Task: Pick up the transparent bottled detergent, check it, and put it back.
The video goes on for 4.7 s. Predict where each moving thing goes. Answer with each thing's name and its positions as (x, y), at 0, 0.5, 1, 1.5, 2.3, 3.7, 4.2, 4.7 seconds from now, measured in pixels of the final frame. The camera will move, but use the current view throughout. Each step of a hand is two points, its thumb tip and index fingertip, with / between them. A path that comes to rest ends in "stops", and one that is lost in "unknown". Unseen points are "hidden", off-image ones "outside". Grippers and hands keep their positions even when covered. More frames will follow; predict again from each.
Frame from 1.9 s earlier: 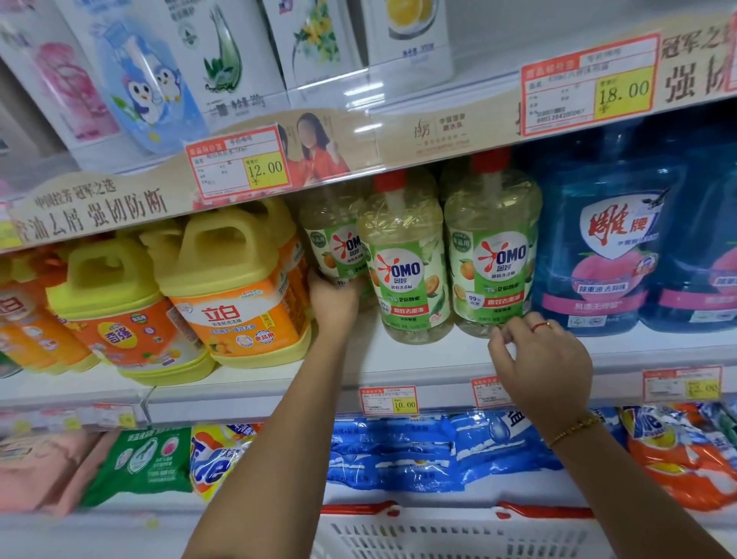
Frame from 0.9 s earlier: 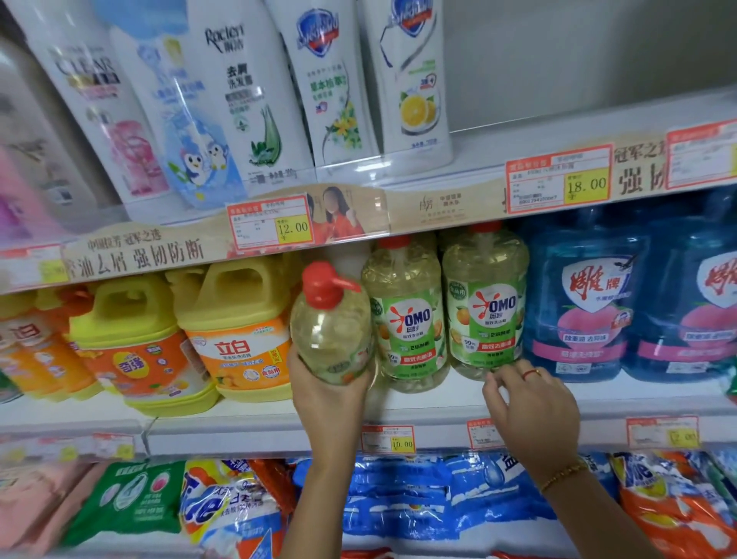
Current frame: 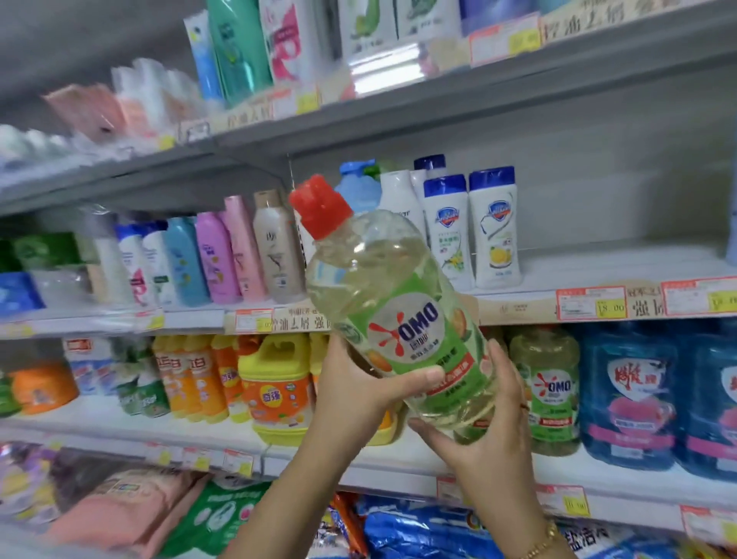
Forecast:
clear OMO detergent bottle with red pump: (401, 323) (417, 327) (412, 330) (407, 346) (471, 417) (396, 386) (440, 386) (435, 383)
left hand: (443, 389)/(389, 317) (460, 380)/(416, 323) (403, 361)/(392, 310) (433, 389)/(385, 308) (461, 419)/(454, 359) (425, 380)/(387, 341) (469, 423)/(418, 345) (465, 403)/(414, 353)
right hand: (403, 431)/(488, 341) (418, 432)/(498, 347) (436, 428)/(463, 342) (450, 401)/(435, 372) (473, 466)/(435, 393) (399, 460)/(424, 393) (508, 442)/(513, 425) (484, 452)/(483, 404)

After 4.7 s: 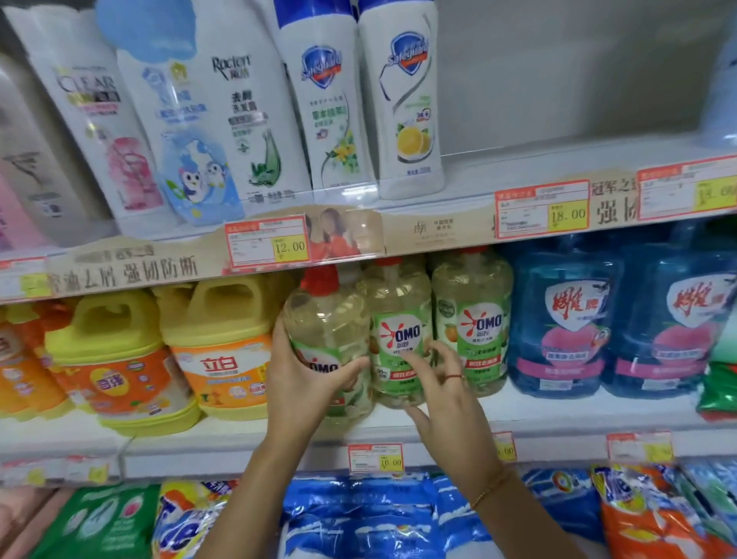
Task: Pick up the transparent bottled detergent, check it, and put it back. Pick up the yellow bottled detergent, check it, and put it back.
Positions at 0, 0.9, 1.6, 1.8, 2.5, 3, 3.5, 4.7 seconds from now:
clear OMO detergent bottle with red pump: (329, 343) (318, 333) (176, 505) stops
yellow Liby detergent jug with yellow pump: (225, 352) (225, 352) (225, 352) (227, 351) (165, 394) (84, 478) (169, 496) hidden
left hand: (374, 362)/(306, 300) (355, 378)/(292, 347) (235, 363)/(220, 340) (214, 381)/(172, 348) (166, 422)/(148, 371) (0, 531)/(76, 385) (53, 473)/(119, 352) unknown
right hand: (403, 408)/(401, 352) (414, 401)/(394, 336) (357, 383)/(357, 350) (240, 343)/(258, 288) (124, 370)/(128, 337) (82, 302)/(106, 262) (108, 491)/(282, 221) unknown

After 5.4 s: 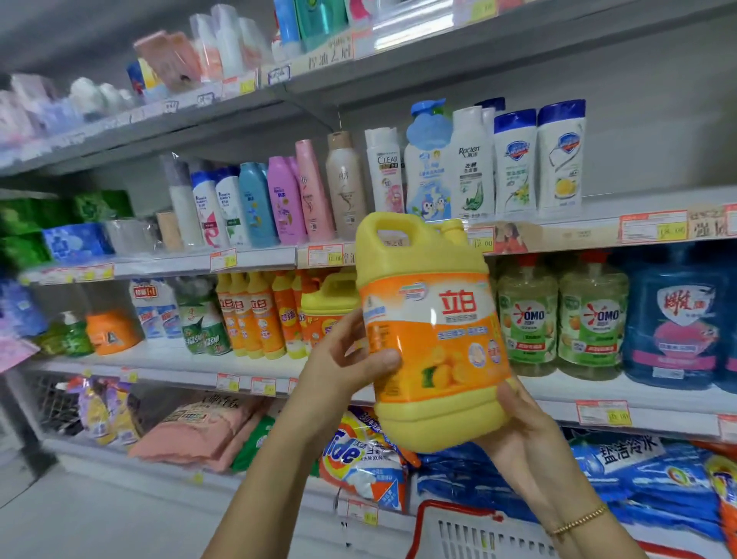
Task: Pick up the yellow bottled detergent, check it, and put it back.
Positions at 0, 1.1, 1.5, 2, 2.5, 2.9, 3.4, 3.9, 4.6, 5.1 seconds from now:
yellow Liby detergent jug with yellow pump: (432, 334) (384, 376) (380, 396) (386, 430) (370, 454) (334, 517) outside outside stops
left hand: (404, 370)/(387, 303) (365, 344)/(370, 352) (345, 374)/(357, 382) (354, 331)/(358, 362) (344, 410)/(343, 410) (345, 499)/(334, 496) outside (412, 350)/(413, 347) (444, 282)/(441, 277) (412, 283)/(408, 288)
right hand: (488, 383)/(465, 347) (429, 377)/(415, 395) (409, 404)/(405, 421) (366, 506)/(421, 464) (380, 519)/(409, 457) (452, 428)/(454, 416) (472, 404)/(473, 389) (497, 373)/(511, 365) (508, 373)/(524, 381) (496, 377)/(520, 383)

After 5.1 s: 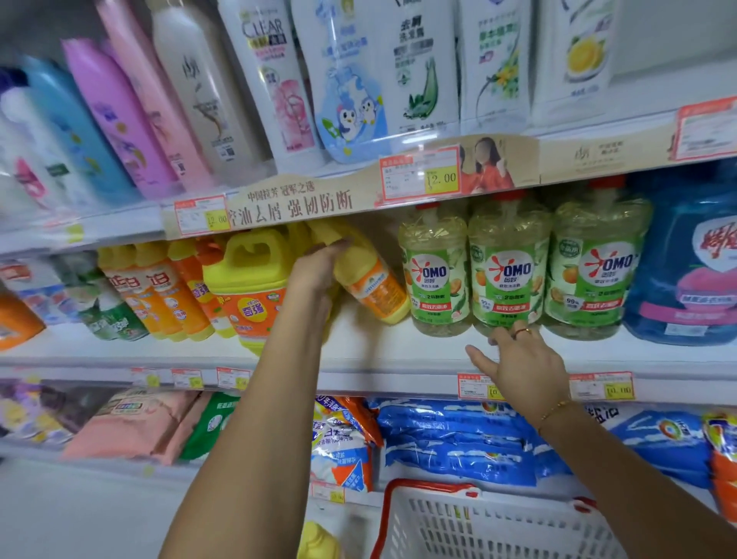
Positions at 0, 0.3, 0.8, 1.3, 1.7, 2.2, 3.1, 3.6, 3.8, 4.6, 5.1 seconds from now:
yellow Liby detergent jug with yellow pump: (366, 274) (365, 282) (360, 322) (450, 475) (512, 501) (631, 533) (506, 406) (374, 393) (354, 403) (417, 496) (552, 385)
left hand: (349, 242)/(347, 246) (319, 225)/(330, 239) (280, 268)/(296, 277) (254, 360)/(261, 371) (304, 329)/(292, 359) (410, 339)/(407, 354) (430, 408)/(468, 436) (394, 438)/(369, 367) (401, 480)/(345, 383) (371, 455)/(343, 390) (320, 447)/(364, 372)
right hand: (468, 350)/(498, 353) (470, 343)/(490, 331) (443, 367)/(445, 353) (437, 461)/(440, 382) (470, 411)/(471, 352) (402, 436)/(399, 367) (489, 212)/(487, 213) (498, 263)/(483, 250) (459, 282)/(443, 298) (500, 371)/(483, 337) (695, 319)/(585, 287)

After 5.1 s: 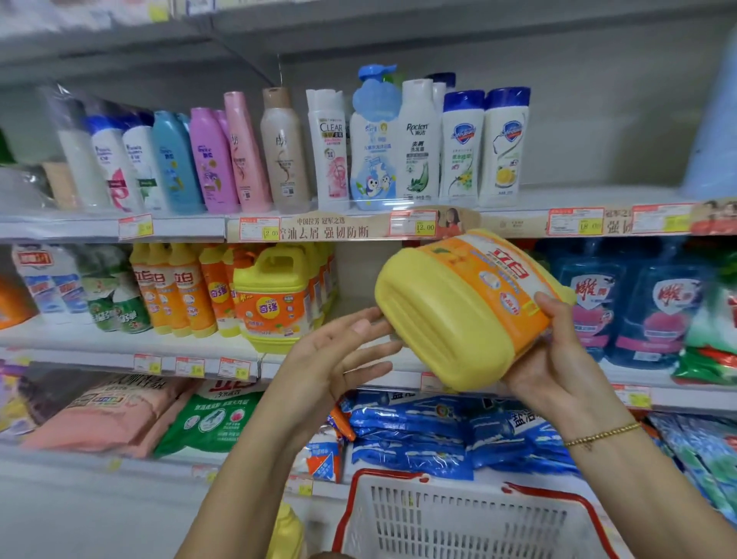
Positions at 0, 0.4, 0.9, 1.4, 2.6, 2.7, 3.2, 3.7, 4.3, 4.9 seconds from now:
yellow Liby detergent jug with yellow pump: (470, 305) (511, 319) (366, 394) (215, 488) (233, 554) stops
yellow Keon detergent jug with orange pump: (274, 300) (274, 300) (274, 300) (274, 300) (274, 300) (274, 300) (277, 299) (324, 318) (377, 379) (383, 323)
left hand: (370, 325)/(383, 310) (461, 323)/(425, 292) (339, 337)/(332, 340) (214, 452)/(190, 462) (254, 357)/(254, 344) (272, 308)/(266, 284) (278, 299)/(257, 289) (304, 340)/(290, 299) (359, 390)/(349, 356) (347, 378)/(373, 372)
right hand: (525, 287)/(496, 289) (543, 329)/(552, 288) (396, 413)/(389, 334) (302, 381)/(299, 361) (341, 360)/(349, 352) (343, 362)/(350, 353) (347, 360)/(348, 355) (331, 338)/(350, 296) (379, 324)/(400, 326) (422, 250)/(410, 253)

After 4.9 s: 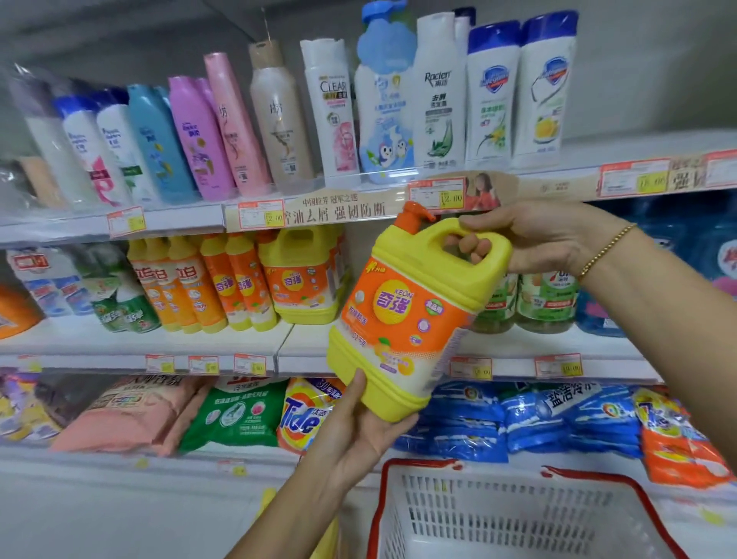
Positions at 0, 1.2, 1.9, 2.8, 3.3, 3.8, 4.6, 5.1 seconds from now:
yellow Keon detergent jug with orange pump: (412, 313) (326, 263) (360, 258) (285, 217) (288, 334) (193, 485) outside outside
left hand: (378, 383)/(402, 366) (315, 348)/(331, 312) (318, 338)/(390, 332) (202, 250)/(257, 244) (264, 341)/(247, 310) (184, 380)/(218, 408) outside (193, 550)/outside
right hand: (455, 226)/(440, 230) (412, 226)/(380, 228) (438, 266)/(403, 244) (360, 137)/(353, 148) (309, 302)/(340, 245) (206, 490)/(239, 408) (328, 367)/(338, 346) (340, 357)/(339, 340)

